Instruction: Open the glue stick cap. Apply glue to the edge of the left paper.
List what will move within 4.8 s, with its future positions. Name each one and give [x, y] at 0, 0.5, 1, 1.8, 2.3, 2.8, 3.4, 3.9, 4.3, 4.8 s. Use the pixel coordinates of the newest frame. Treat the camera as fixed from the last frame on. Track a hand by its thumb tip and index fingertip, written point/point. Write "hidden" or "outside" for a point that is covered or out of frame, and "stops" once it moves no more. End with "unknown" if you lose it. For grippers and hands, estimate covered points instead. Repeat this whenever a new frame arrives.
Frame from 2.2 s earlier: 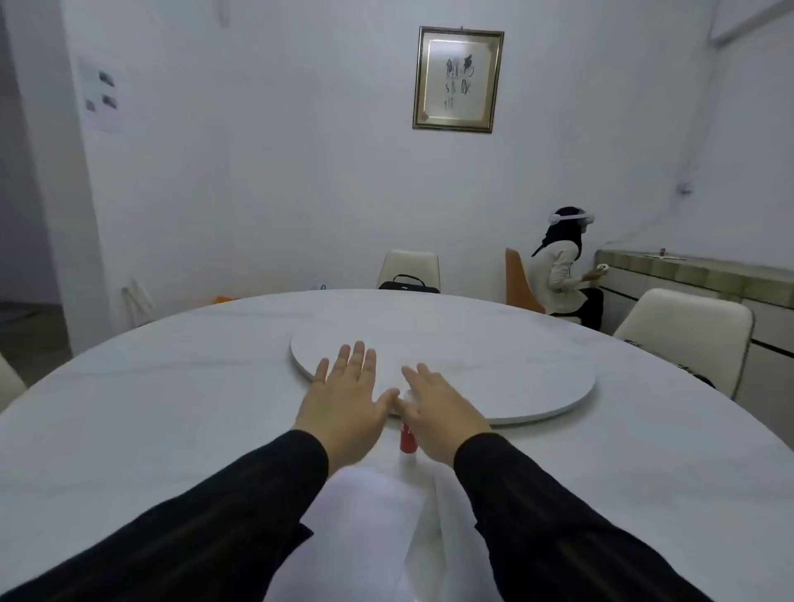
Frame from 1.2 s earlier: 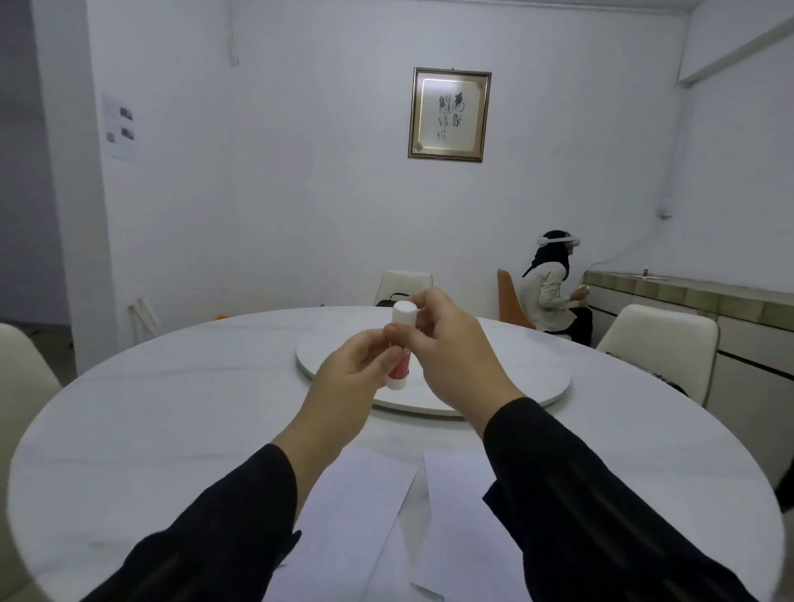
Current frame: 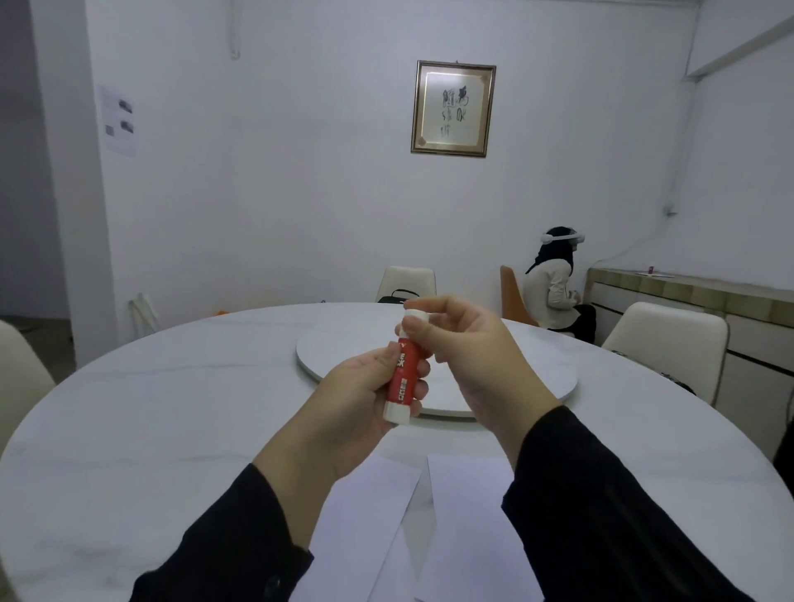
red and white glue stick: [403, 374] [373, 371] [380, 357] [413, 341] [408, 345] [480, 357] [472, 373] [485, 372] [431, 414] [418, 427]
small white glue cap: [414, 323] [432, 393] [420, 428] stops
white paper sheet: [360, 528] [360, 528] [360, 528] [360, 528] [360, 528] [345, 501] [334, 499] [356, 485] [365, 514] [363, 514]
left hand: [402, 342]/[438, 353] [363, 354]/[388, 350] [368, 342]/[385, 338] [407, 327]/[416, 321] [399, 332]/[410, 326] [351, 453]/[305, 433] [314, 458]/[315, 443] [359, 407]/[369, 408] [385, 455]/[390, 439] [380, 487]/[391, 450]
right hand: [404, 317]/[404, 309] [422, 389]/[426, 379] [411, 366]/[417, 370] [410, 370]/[401, 393] [423, 362]/[387, 393] [481, 367]/[474, 375] [479, 379]/[470, 384] [491, 374]/[489, 375] [430, 405]/[429, 410] [415, 419]/[416, 418]

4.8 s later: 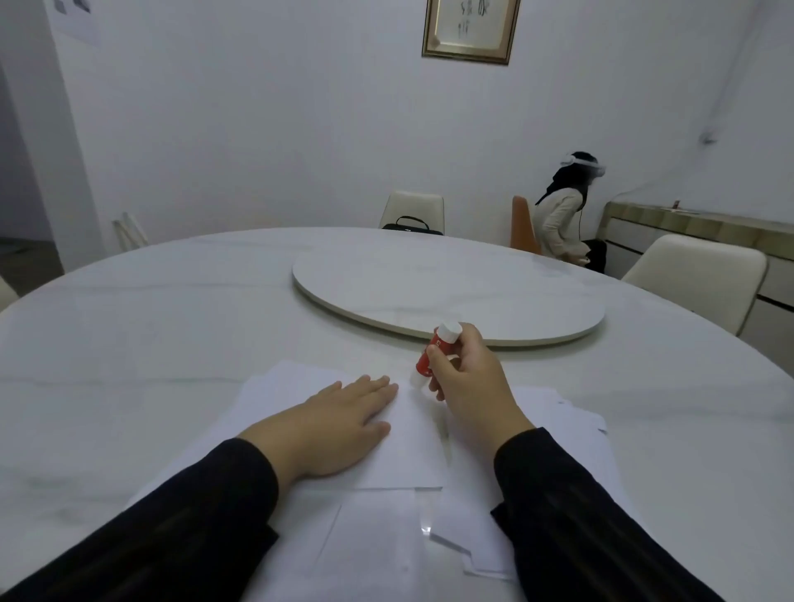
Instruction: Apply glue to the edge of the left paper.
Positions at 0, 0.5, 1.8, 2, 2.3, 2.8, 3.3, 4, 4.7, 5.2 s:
red and white glue stick: [434, 354] [428, 370] [515, 364] [440, 322] [384, 338] [386, 350] [441, 420] [494, 375] [423, 344] [432, 373]
white paper sheet: [366, 447] [366, 447] [360, 469] [363, 473] [363, 473] [363, 473] [363, 473] [350, 437] [371, 437] [371, 437]
white paper sheet: [354, 540] [354, 540] [354, 540] [354, 540] [354, 540] [354, 540] [354, 540] [301, 477] [323, 370] [323, 370]
left hand: [388, 417]/[401, 377] [390, 418]/[402, 380] [382, 414]/[389, 382] [382, 413]/[371, 366] [373, 408]/[366, 365] [364, 402]/[367, 365] [362, 402]/[365, 366] [363, 415]/[379, 384] [393, 416]/[399, 376] [396, 416]/[398, 376]
right hand: [432, 344]/[433, 342] [425, 362]/[427, 364] [518, 348]/[513, 346] [441, 310]/[440, 310] [388, 331]/[389, 326] [385, 341]/[387, 338] [441, 418]/[433, 408] [503, 359]/[495, 355] [425, 337]/[424, 327] [432, 367]/[428, 357]

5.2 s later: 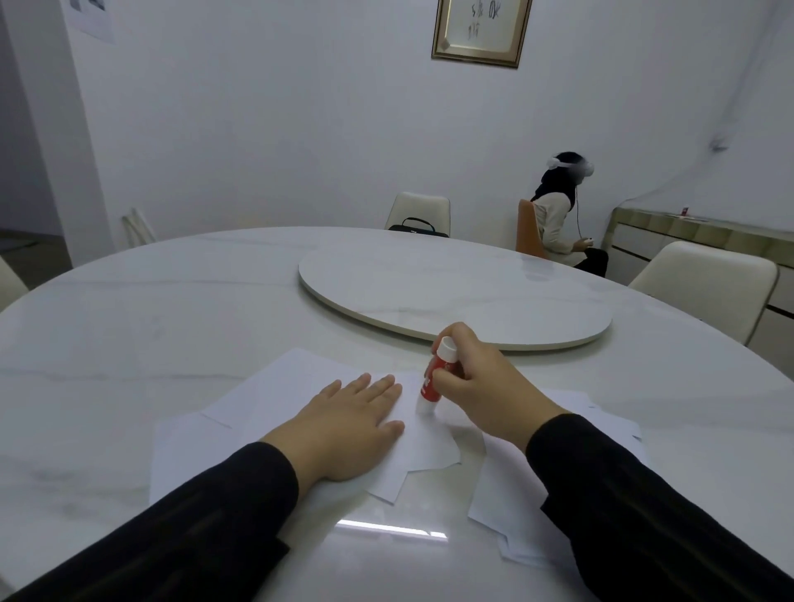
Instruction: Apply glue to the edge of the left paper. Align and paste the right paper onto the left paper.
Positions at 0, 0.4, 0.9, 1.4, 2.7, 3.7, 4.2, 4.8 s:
red and white glue stick: [437, 375] [509, 370] [528, 360] [438, 337] [522, 361] [417, 332] stops
white paper sheet: [375, 441] [369, 437] [378, 468] [372, 472] [372, 472] [356, 437] [397, 466] [397, 466]
white paper sheet with notched corner: [515, 472] [515, 472] [515, 472] [515, 472] [515, 472] [515, 472] [607, 472] [591, 450]
left hand: [399, 418]/[402, 378] [398, 420]/[413, 385] [369, 459]/[394, 404] [394, 406]/[390, 361] [390, 410]/[378, 369] [363, 404]/[326, 376] [376, 407]/[334, 401] [374, 411]/[334, 399]
right hand: [437, 370]/[434, 359] [516, 359]/[506, 348] [539, 348]/[531, 336] [439, 329]/[440, 317] [526, 375]/[539, 353] [478, 357]/[496, 330] [562, 451]/[567, 379] [557, 410]/[590, 395]

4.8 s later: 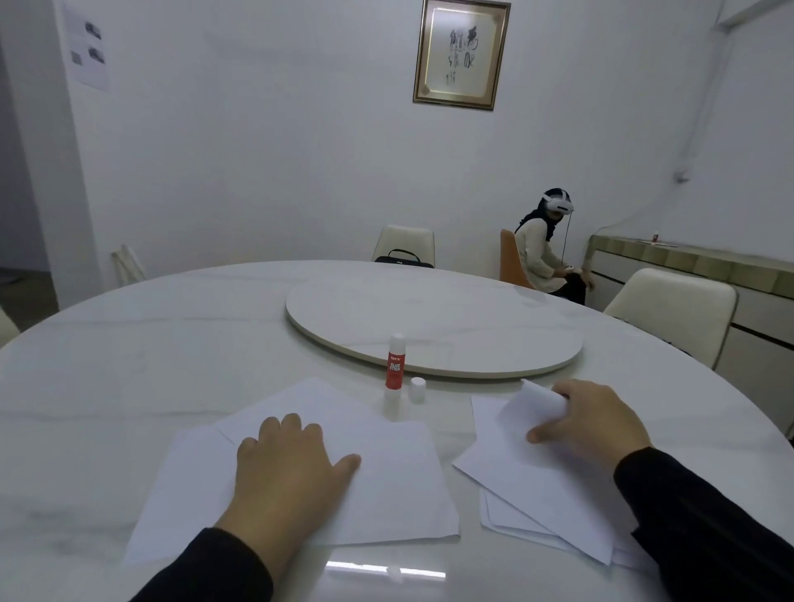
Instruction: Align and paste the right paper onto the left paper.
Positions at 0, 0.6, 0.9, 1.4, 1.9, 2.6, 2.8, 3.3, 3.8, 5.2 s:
white paper sheet with notched corner: [546, 472] [535, 385] [360, 396] [350, 454] [345, 464] [343, 468] [342, 469] [343, 470] [339, 479] [339, 479]
left hand: [354, 443]/[317, 432] [325, 360]/[339, 377] [297, 383]/[305, 376] [262, 448]/[258, 442] [256, 458]/[257, 454] [257, 460]/[249, 458] [259, 465]/[251, 459] [259, 471]/[255, 459] [306, 417]/[283, 355] [299, 551]/[331, 435]
right hand: [528, 436]/[557, 420] [549, 339]/[543, 304] [425, 343]/[440, 329] [420, 430]/[429, 418] [409, 447]/[425, 436] [408, 451]/[426, 441] [409, 451]/[425, 440] [408, 450]/[425, 436] [354, 437]/[373, 373] [447, 543]/[422, 437]

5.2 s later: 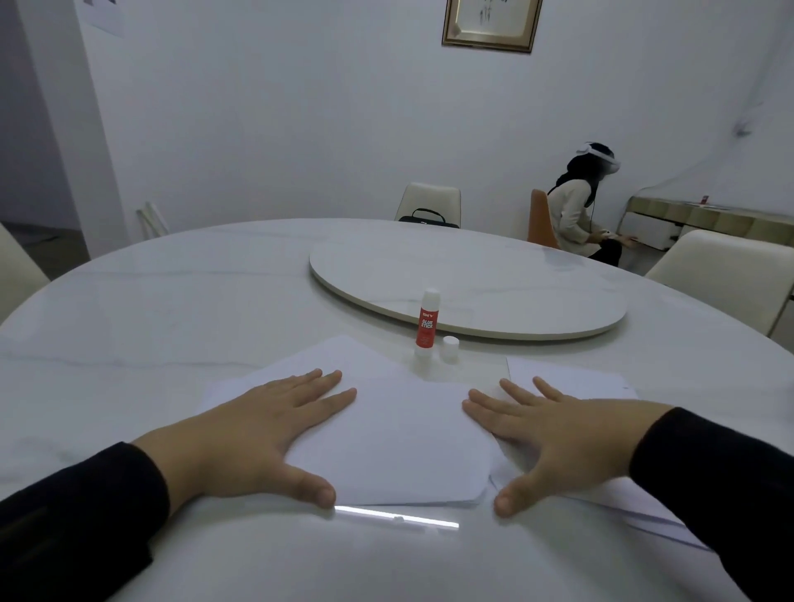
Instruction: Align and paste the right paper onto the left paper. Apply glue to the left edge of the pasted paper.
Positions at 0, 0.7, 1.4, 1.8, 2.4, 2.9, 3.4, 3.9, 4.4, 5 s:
red and white glue stick: [427, 325] [427, 325] [427, 325] [427, 325] [427, 325] [427, 325] [426, 317] [439, 283] [425, 329] [424, 333]
white paper sheet with notched corner: [391, 441] [403, 440] [403, 448] [423, 417] [526, 288] [525, 316] stops
white paper sheet: [335, 357] [335, 357] [335, 357] [335, 357] [335, 357] [367, 396] [360, 418] [378, 433] [382, 441] [382, 441]
left hand: [331, 505]/[362, 390] [332, 500]/[355, 377] [331, 505]/[353, 371] [300, 376]/[316, 345] [320, 397]/[335, 379] [341, 419]/[326, 365] [308, 404]/[350, 376] [346, 376]/[366, 341] [322, 377]/[340, 348] [394, 383]/[397, 350]
right hand: [487, 505]/[457, 397] [438, 434]/[446, 393] [455, 414]/[463, 395] [504, 364]/[506, 369] [569, 330]/[572, 333] [558, 303]/[604, 321] [410, 326]/[435, 331] [443, 289]/[449, 281] [428, 320]/[423, 319] [427, 322]/[423, 325]

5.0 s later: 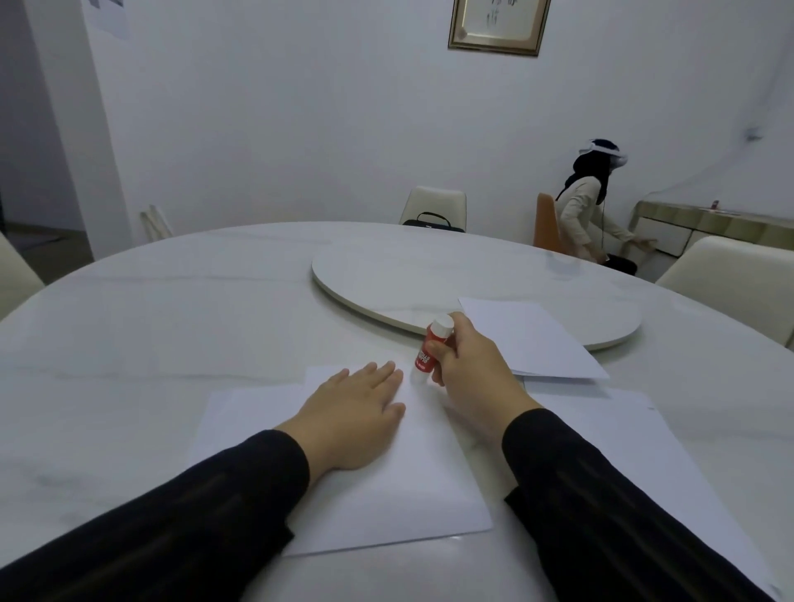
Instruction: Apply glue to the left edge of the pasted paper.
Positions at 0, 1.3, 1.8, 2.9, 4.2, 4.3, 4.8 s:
red and white glue stick: [432, 348] [556, 430] [462, 336] [538, 391] [427, 367] [437, 381] [522, 529]
white paper sheet: [387, 465] [366, 461] [371, 447] [382, 506] stops
left hand: [399, 400]/[403, 363] [392, 430]/[385, 381] [400, 431]/[412, 385] [411, 448]/[433, 400] [400, 429]/[397, 378] stops
right hand: [434, 335]/[430, 338] [580, 404]/[540, 408] [458, 328]/[463, 324] [532, 377]/[531, 375] [421, 365]/[427, 361] [431, 378]/[435, 371] [517, 532]/[502, 507]

